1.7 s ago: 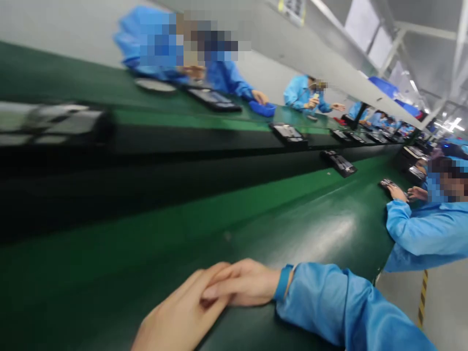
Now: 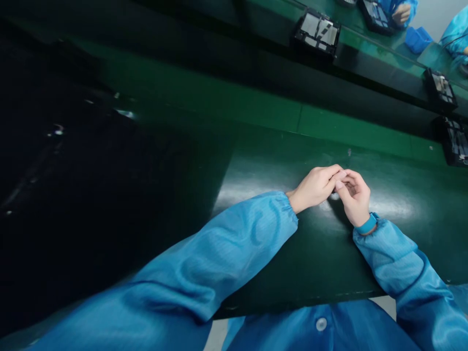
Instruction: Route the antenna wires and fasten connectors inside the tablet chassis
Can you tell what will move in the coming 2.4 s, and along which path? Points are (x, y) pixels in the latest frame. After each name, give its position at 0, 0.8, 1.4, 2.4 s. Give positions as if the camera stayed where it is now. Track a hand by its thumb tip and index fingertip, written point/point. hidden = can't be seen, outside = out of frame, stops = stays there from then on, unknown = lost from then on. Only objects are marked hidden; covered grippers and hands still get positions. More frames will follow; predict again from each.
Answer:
left hand: (343, 173)/(342, 181) (340, 178)/(343, 178) (332, 182)/(338, 186) (331, 182)/(333, 187)
right hand: (335, 182)/(339, 172) (342, 177)/(336, 176) (334, 185)/(331, 184) (335, 184)/(331, 184)

